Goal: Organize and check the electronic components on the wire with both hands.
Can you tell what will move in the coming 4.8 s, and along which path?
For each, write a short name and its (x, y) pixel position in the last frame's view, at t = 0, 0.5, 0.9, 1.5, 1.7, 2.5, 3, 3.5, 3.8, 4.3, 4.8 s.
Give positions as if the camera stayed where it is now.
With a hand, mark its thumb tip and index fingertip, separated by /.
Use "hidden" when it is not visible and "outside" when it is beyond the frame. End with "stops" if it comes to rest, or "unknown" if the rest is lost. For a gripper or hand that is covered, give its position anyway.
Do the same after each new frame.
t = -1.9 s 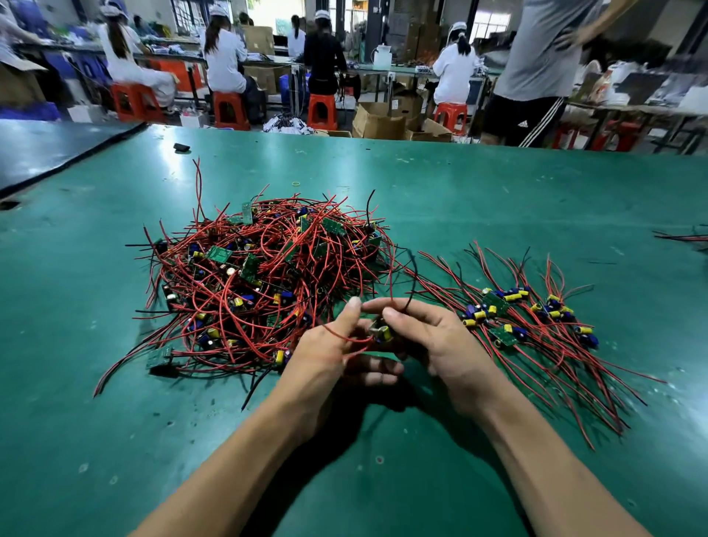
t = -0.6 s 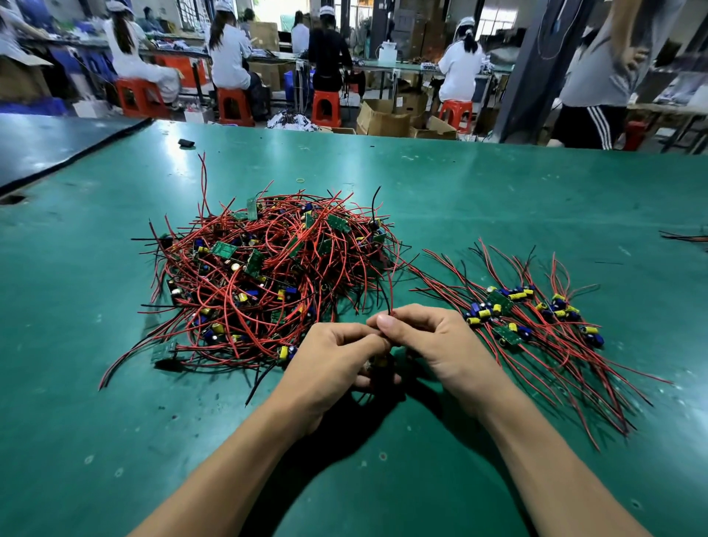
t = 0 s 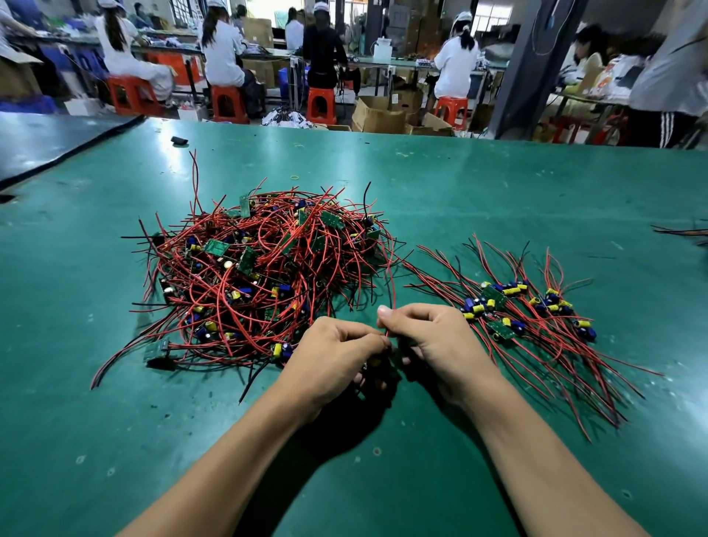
small circuit board with red and black wires: (378, 363) (387, 379) (390, 385) (360, 342) (369, 334) (363, 314) (376, 339) (374, 360) (374, 373) (378, 375) (366, 355)
left hand: (387, 341)/(397, 354) (410, 361)/(414, 368) (409, 367)/(414, 379) (374, 312)/(363, 301) (374, 304)/(372, 296) (362, 293)/(382, 319) (378, 317)/(393, 329) (382, 342)/(398, 356) (385, 356)/(392, 371) (391, 360)/(401, 375) (373, 330)/(391, 342)
right hand: (374, 310)/(379, 329) (425, 274)/(420, 292) (440, 279)/(449, 296) (358, 332)/(347, 321) (370, 332)/(359, 317) (382, 338)/(375, 322) (379, 309)/(369, 320) (371, 323)/(359, 331) (383, 308)/(380, 327) (440, 275)/(442, 297) (365, 323)/(355, 333)

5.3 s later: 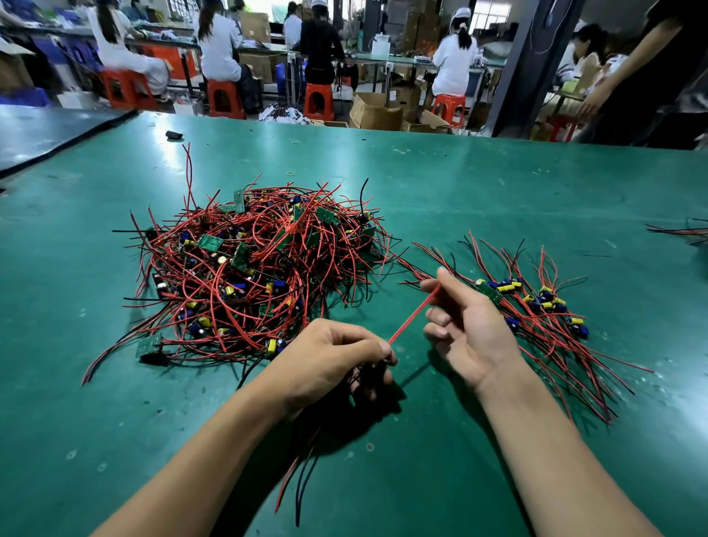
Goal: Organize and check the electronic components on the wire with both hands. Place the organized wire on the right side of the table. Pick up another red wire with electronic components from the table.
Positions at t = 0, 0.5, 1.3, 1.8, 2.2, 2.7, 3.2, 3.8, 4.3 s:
small circuit board with red and black wires: (370, 371) (367, 312) (455, 314) (460, 314) stops
small circuit board with red and black wires: hidden hidden hidden hidden (365, 306) (457, 250) (360, 296) (383, 342) (373, 354)
left hand: (387, 350)/(394, 368) (325, 272)/(371, 291) (315, 313)/(291, 275) (327, 302)/(329, 318) (396, 345)/(392, 353) (343, 308)/(342, 290) (351, 288)/(368, 290) (379, 329)/(382, 324) (376, 331)/(383, 336)
right hand: (434, 271)/(428, 289) (422, 264)/(394, 290) (430, 312)/(442, 286) (401, 314)/(403, 303) (378, 298)/(368, 307) (463, 260)/(454, 263) (367, 313)/(350, 301) (372, 303)/(370, 308) (365, 309)/(374, 314)

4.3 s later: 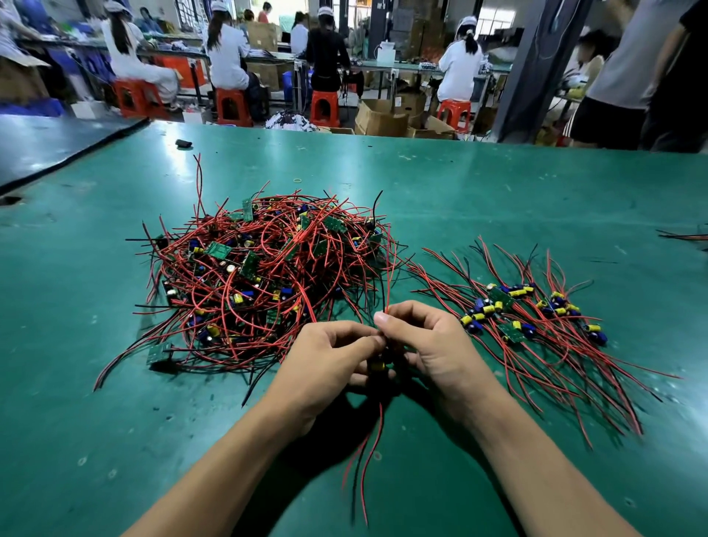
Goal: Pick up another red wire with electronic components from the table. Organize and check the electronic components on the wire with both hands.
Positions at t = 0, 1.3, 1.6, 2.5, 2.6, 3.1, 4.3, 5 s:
small circuit board with red and black wires: (379, 362) (378, 384) (371, 368) (380, 289) (369, 286) (379, 357) (379, 384) (381, 382)
left hand: (382, 339)/(390, 344) (398, 362)/(399, 376) (398, 344)/(396, 333) (364, 302)/(376, 285) (352, 289)/(364, 276) (391, 330)/(402, 339) (395, 361)/(400, 369) (397, 359)/(402, 371)
right hand: (372, 317)/(381, 323) (438, 281)/(435, 296) (433, 270)/(409, 301) (387, 296)/(392, 281) (379, 310)/(383, 279) (370, 316)/(357, 313) (439, 276)/(428, 304) (418, 292)/(408, 303)

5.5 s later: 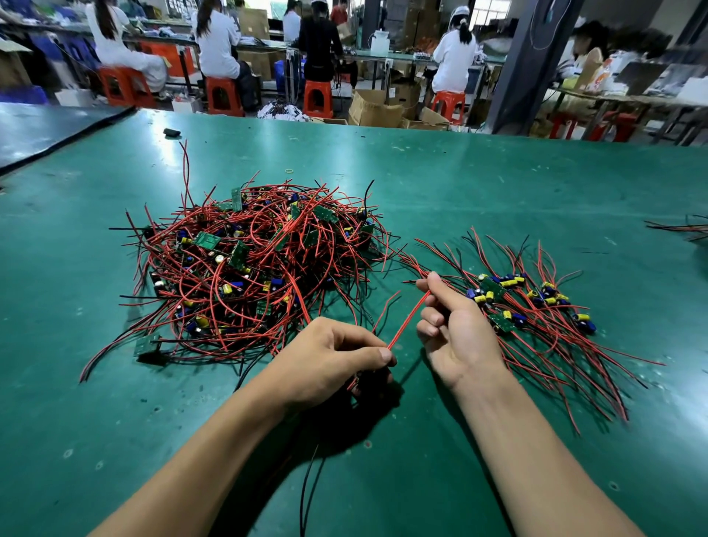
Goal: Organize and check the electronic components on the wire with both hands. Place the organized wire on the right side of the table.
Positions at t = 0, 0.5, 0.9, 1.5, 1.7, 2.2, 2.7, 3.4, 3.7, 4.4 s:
small circuit board with red and black wires: (372, 376) (366, 361) (359, 310) (412, 309) (444, 316) hidden hidden hidden hidden hidden
small circuit board with red and black wires: (342, 347) (342, 347) (342, 347) (342, 347) (345, 342) (353, 330) (390, 294) (436, 287) (387, 327) (387, 335)
left hand: (387, 354)/(392, 365) (377, 332)/(386, 343) (339, 288)/(360, 288) (338, 299)/(341, 300) (343, 318)/(333, 310) (363, 331)/(356, 319) (377, 328)/(373, 300) (318, 319)/(326, 306) (366, 297)/(373, 317) (387, 334)/(394, 330)
right hand: (428, 274)/(419, 284) (449, 271)/(438, 278) (382, 291)/(374, 296) (395, 312)/(401, 306) (426, 321)/(434, 307) (413, 302)/(411, 300) (400, 278)/(389, 291) (436, 258)/(425, 275) (377, 299)/(380, 315) (374, 302)/(377, 301)

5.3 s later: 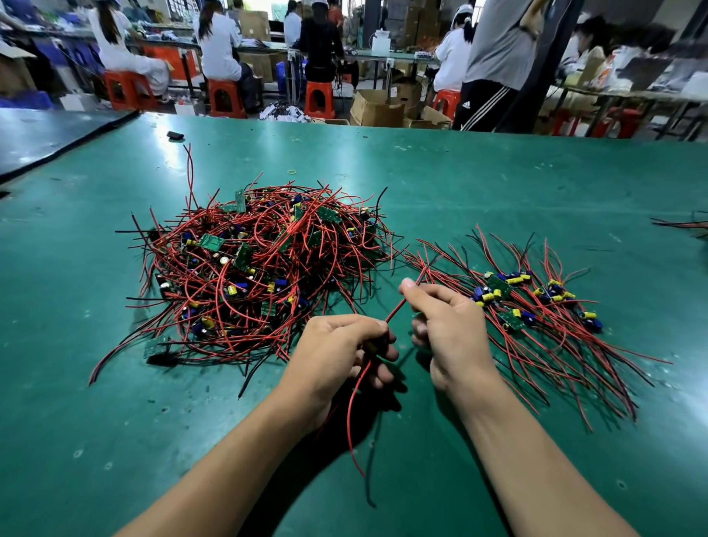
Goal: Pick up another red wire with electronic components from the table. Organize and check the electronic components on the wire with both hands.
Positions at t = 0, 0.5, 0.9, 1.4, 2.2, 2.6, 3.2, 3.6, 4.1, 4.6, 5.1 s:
small circuit board with red and black wires: (375, 345) (375, 360) (368, 352) (369, 344) (377, 361) (364, 342) (428, 259) (419, 258) (350, 290) (370, 338) (376, 350)
left hand: (386, 329)/(397, 344) (387, 344)/(396, 359) (377, 334)/(387, 348) (374, 327)/(388, 345) (388, 345)/(399, 365) (375, 317)/(378, 313) (344, 294)/(371, 315) (337, 286)/(374, 287) (344, 290)/(343, 276) (375, 320)/(364, 298) (385, 334)/(389, 326)
right hand: (402, 280)/(410, 298) (441, 271)/(445, 285) (443, 262)/(430, 284) (376, 294)/(364, 312) (445, 272)/(440, 293) (410, 269)/(385, 293) (434, 267)/(427, 254) (415, 270)/(428, 262) (364, 309)/(362, 283) (366, 304)/(358, 309) (377, 303)/(387, 315)

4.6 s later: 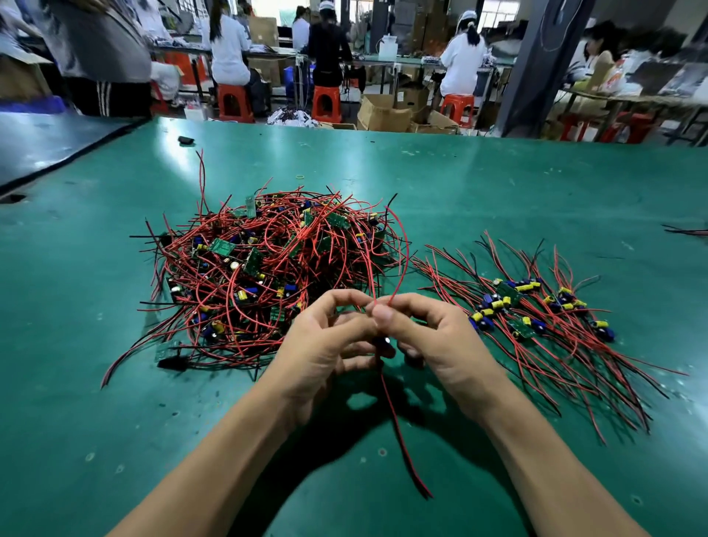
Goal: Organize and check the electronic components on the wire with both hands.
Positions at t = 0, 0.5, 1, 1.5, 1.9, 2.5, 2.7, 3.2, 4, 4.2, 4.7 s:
small circuit board with red and black wires: (382, 344) (386, 357) (376, 360) (385, 368) (383, 378) (384, 373) (388, 389) (385, 335) (499, 302) (479, 316) hidden
left hand: (386, 326)/(375, 303) (396, 340)/(399, 332) (386, 343)/(395, 357) (397, 360)/(399, 373) (396, 363)/(402, 377) (397, 360)/(398, 380) (399, 372)/(397, 389) (363, 299)/(390, 321) (340, 310)/(337, 292) (337, 316)/(319, 288) (377, 341)/(367, 344)
right hand: (377, 310)/(368, 315) (388, 309)/(397, 321) (373, 320)/(361, 334) (409, 293)/(402, 313) (429, 279)/(425, 294) (409, 294)/(395, 313) (432, 286)/(421, 302) (423, 275)/(404, 302) (469, 272)/(466, 276) (454, 299)/(467, 294) (412, 313)/(410, 309)

